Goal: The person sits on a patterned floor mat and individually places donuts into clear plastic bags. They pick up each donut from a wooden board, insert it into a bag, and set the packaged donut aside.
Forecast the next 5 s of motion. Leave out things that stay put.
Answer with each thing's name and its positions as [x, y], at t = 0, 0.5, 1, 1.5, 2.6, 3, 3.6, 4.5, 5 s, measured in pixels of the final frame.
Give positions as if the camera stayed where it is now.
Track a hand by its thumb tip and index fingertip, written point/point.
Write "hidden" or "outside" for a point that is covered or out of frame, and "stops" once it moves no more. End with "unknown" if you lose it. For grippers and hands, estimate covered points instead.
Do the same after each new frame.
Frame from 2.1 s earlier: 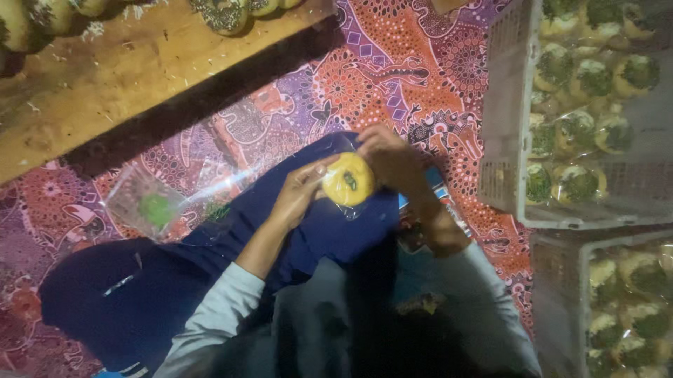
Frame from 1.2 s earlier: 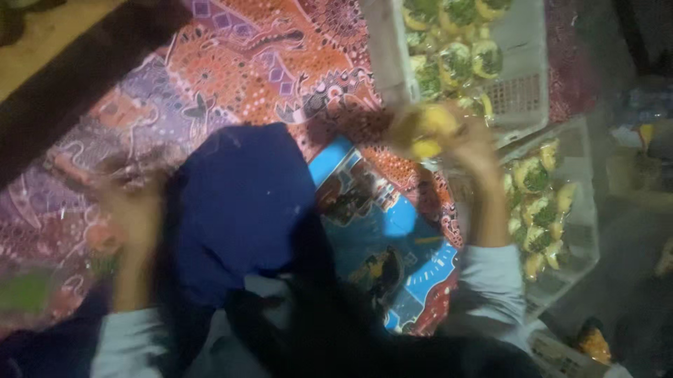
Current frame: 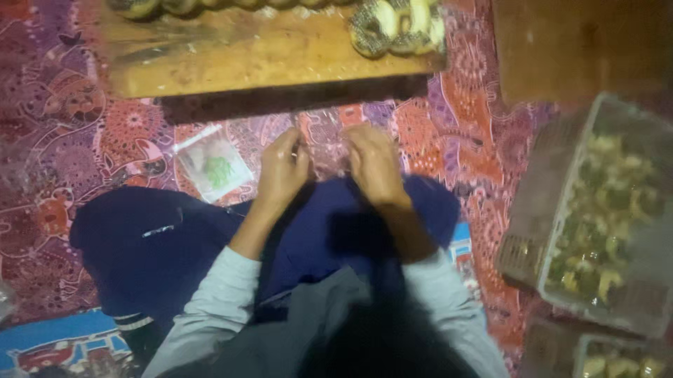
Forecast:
chocolate and cheese donut: [374, 28] [374, 28] [363, 31] [281, 111] [143, 303] [144, 288] [164, 288] [251, 177] [282, 153]
clear plastic bag with green logo: [326, 152] [314, 122] [256, 84] [266, 94] [138, 295] [136, 286] [163, 286] [250, 178] [282, 153]
clear plastic bag with green logo: [213, 164] [213, 164] [213, 164] [213, 164] [213, 164] [213, 164] [213, 164] [213, 164] [226, 177]
left hand: [304, 147]/[302, 139] [309, 111]/[300, 91] [224, 72]/[256, 67] [249, 84]/[268, 68] [120, 275]/[130, 265] [123, 279]/[126, 268] [102, 284]/[142, 265] [219, 193]/[215, 191] [221, 178]/[216, 163]
right hand: [348, 157]/[344, 146] [311, 146]/[308, 122] [361, 72]/[372, 7] [276, 142]/[294, 97] [139, 291]/[136, 283] [144, 240]/[127, 221] [182, 262]/[171, 257] [265, 169]/[263, 157] [239, 149]/[238, 141]

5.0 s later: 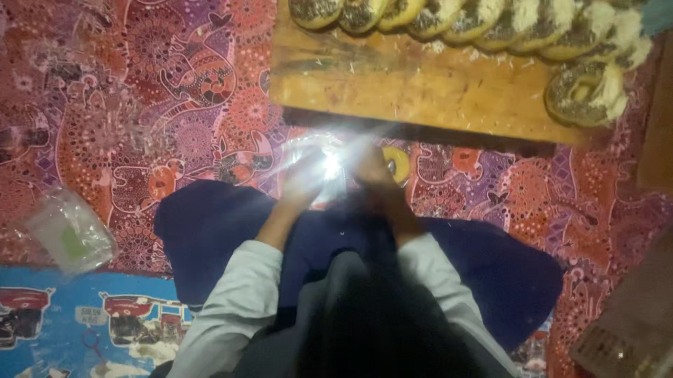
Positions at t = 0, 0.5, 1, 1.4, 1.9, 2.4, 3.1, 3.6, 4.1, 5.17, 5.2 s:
chocolate and cheese donut: [316, 9] [316, 9] [316, 9] outside [283, 116] [228, 226] [196, 260] [179, 325] [183, 312] [180, 251] [182, 251]
clear plastic bag with green logo: [321, 166] [334, 166] [306, 103] [246, 92] [300, 113] [244, 205] [213, 243] [203, 292] [204, 293] [187, 245] [188, 244]
left hand: [319, 167]/[319, 150] [310, 142]/[310, 129] [266, 86]/[260, 76] [207, 78]/[228, 65] [267, 98]/[289, 75] [279, 231]/[277, 218] [261, 249]/[252, 237] [177, 269]/[183, 264] [206, 255]/[211, 246] [179, 264]/[188, 265] [181, 267]/[189, 269]
right hand: [354, 145]/[354, 136] [365, 165]/[359, 152] [322, 94]/[325, 82] [323, 32]/outside [299, 139]/[324, 78] [281, 211]/[274, 189] [249, 234]/[249, 230] [239, 281]/[220, 230] [194, 293]/[179, 274] [245, 218]/[248, 222] [246, 220]/[252, 223]

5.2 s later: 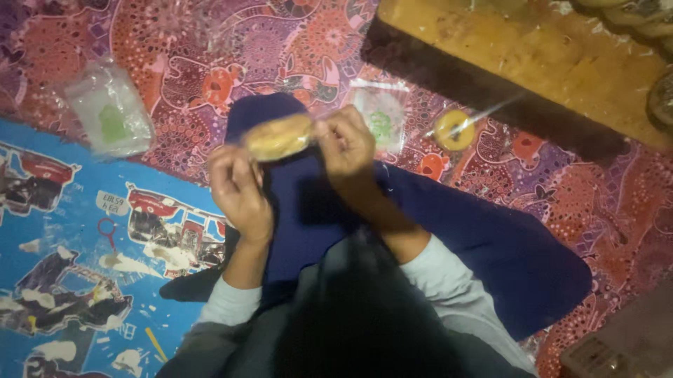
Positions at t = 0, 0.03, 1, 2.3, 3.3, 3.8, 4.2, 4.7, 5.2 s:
chocolate and cheese donut: [278, 138] [278, 138] [463, 137] stops
chocolate and cheese donut: hidden hidden hidden outside [426, 27] [416, 57] [288, 196] [275, 207] [297, 198]
clear plastic bag with green logo: [278, 138] [278, 138] [461, 137] stops
clear plastic bag with green logo: [379, 116] [379, 116] [403, 122] [388, 2] [425, 22] [420, 67] [285, 191] [273, 207] [295, 193]
left hand: [248, 164]/[254, 169] [249, 167]/[254, 173] [381, 116]/[388, 107] outside [402, 44]/[410, 26] [413, 136]/[415, 111] [270, 166]/[281, 161] [285, 180]/[277, 166] [268, 169]/[269, 153]
right hand: [323, 137]/[321, 143] [322, 140]/[323, 147] [429, 112]/[448, 97] outside [418, 65]/[451, 25] [407, 91]/[436, 59] [309, 174]/[315, 171] [298, 161]/[289, 139] [320, 177]/[308, 161]

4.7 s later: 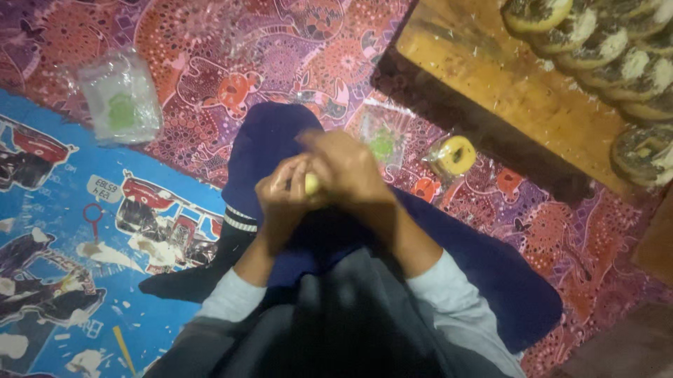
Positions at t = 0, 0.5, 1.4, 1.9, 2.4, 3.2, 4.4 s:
chocolate and cheese donut: [310, 184] [323, 183] [390, 166] [416, 180] [440, 194] stops
clear plastic bag with green logo: [310, 182] [322, 177] [390, 164] [416, 179] [440, 194] stops
clear plastic bag with green logo: [384, 134] [384, 134] [384, 134] [393, 139] [410, 126] [428, 117] [408, 58]
left hand: [309, 169]/[302, 157] [294, 158]/[294, 145] [363, 165]/[364, 158] [382, 124]/[389, 118] [407, 116]/[406, 89] [414, 108]/[415, 104] [391, 34]/[402, 33]
right hand: [325, 151]/[321, 129] [339, 173]/[327, 158] [405, 157]/[406, 148] [439, 131]/[447, 124] [420, 115]/[417, 112] [452, 108]/[452, 105] [518, 48]/outside

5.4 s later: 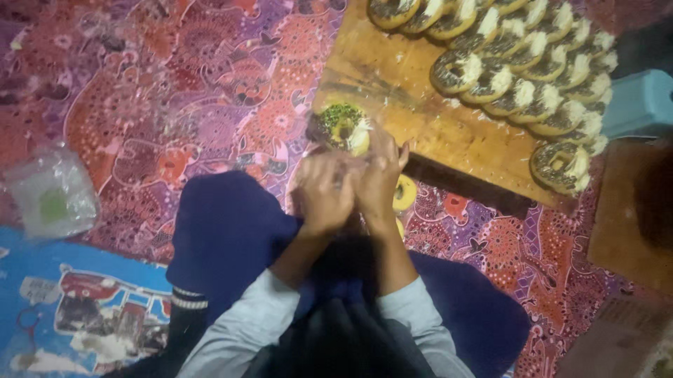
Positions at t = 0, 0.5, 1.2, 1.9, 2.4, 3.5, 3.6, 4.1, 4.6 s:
chocolate and cheese donut: [345, 129] [273, 224] [260, 257] [254, 249] [256, 262] [389, 222] [383, 230] stops
clear plastic bag with green logo: [343, 134] [276, 220] [266, 248] [255, 245] [253, 257] [389, 222] [383, 230] stops
clear plastic bag with green logo: [320, 189] [320, 189] [320, 189] [320, 189] [320, 189] [326, 190] [329, 191] [335, 170] [350, 178]
left hand: [355, 178]/[334, 158] [269, 230]/[270, 221] [239, 242]/[245, 233] [242, 242]/[245, 232] [215, 235]/[238, 230] [315, 181]/[315, 172] [315, 180]/[315, 174] [331, 179]/[320, 155] [331, 160]/[333, 150]
right hand: [341, 154]/[373, 122] [289, 225]/[289, 204] [289, 221]/[281, 209] [305, 204]/[298, 198] [277, 230]/[263, 231] [384, 199]/[388, 191] [367, 187]/[366, 180] [343, 171]/[342, 168] [363, 176]/[359, 169]

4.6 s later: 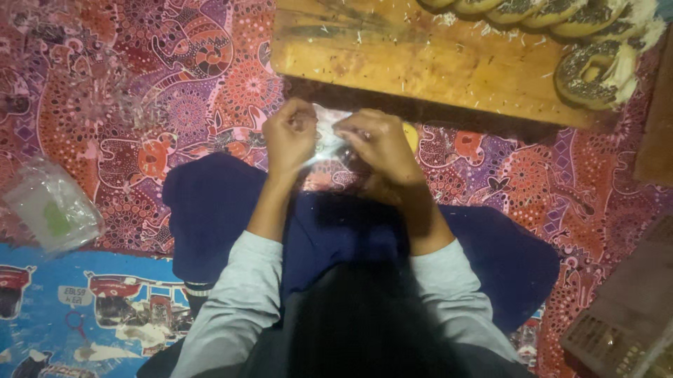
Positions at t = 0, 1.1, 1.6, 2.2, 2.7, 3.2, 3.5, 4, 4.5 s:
chocolate and cheese donut: hidden outside [330, 61] [238, 230] [228, 252] [239, 241] [245, 247] [245, 210] [383, 141]
clear plastic bag with green logo: [328, 136] [291, 55] [335, 74] [242, 219] [233, 243] [240, 229] [247, 238] [244, 210] [381, 142]
left hand: [311, 113]/[310, 101] [249, 42]/[281, 33] [300, 70]/[308, 49] [224, 210]/[234, 203] [226, 219]/[226, 208] [206, 236]/[197, 221] [218, 220]/[230, 216] [223, 222]/[226, 226] [356, 130]/[353, 134]
right hand: [347, 128]/[341, 120] [418, 22]/outside [327, 100]/[357, 47] [263, 211]/[268, 198] [233, 209]/[215, 191] [270, 224]/[257, 205] [264, 206]/[256, 202] [285, 199]/[291, 202] [441, 139]/[441, 136]

